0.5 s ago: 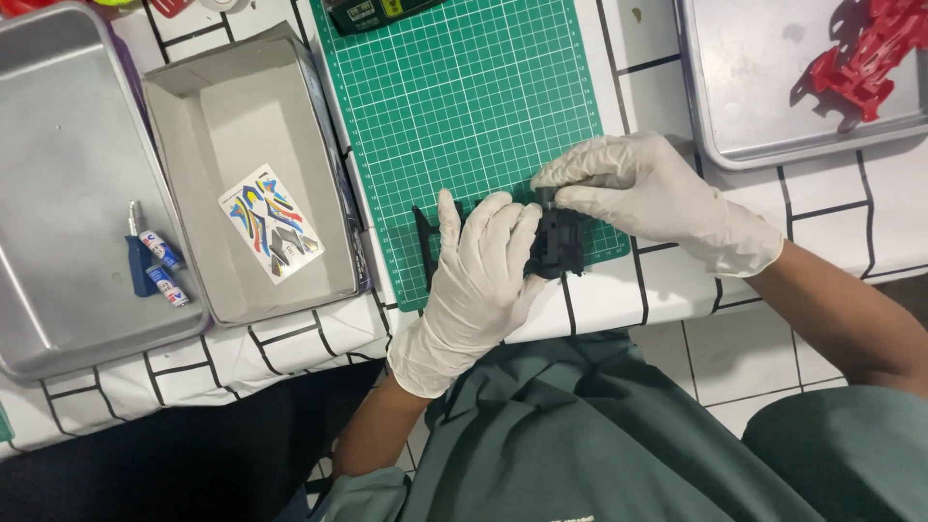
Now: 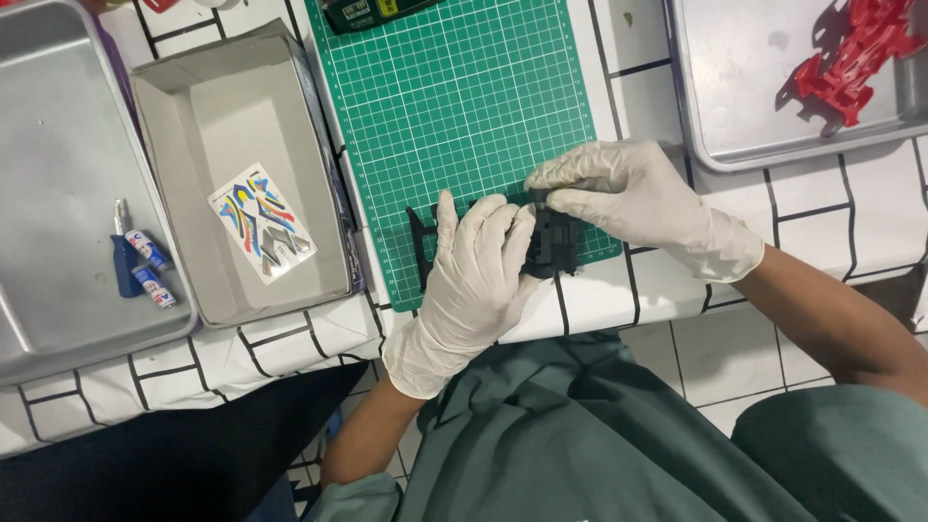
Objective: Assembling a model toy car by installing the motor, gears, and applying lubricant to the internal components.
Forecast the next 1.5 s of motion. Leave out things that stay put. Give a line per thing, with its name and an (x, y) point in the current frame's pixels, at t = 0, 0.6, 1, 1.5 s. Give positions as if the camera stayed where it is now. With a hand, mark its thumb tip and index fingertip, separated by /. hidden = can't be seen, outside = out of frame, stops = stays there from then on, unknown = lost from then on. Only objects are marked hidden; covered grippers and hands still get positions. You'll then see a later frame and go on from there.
black toy car chassis: (497, 244) (499, 242) (485, 222) (496, 192)
left hand: (528, 264)/(529, 210) (532, 275)/(526, 203) (486, 269)/(439, 180) (519, 293)/(453, 214)
right hand: (549, 195)/(536, 174) (541, 204)/(534, 196) (862, 12)/outside (903, 22)/outside

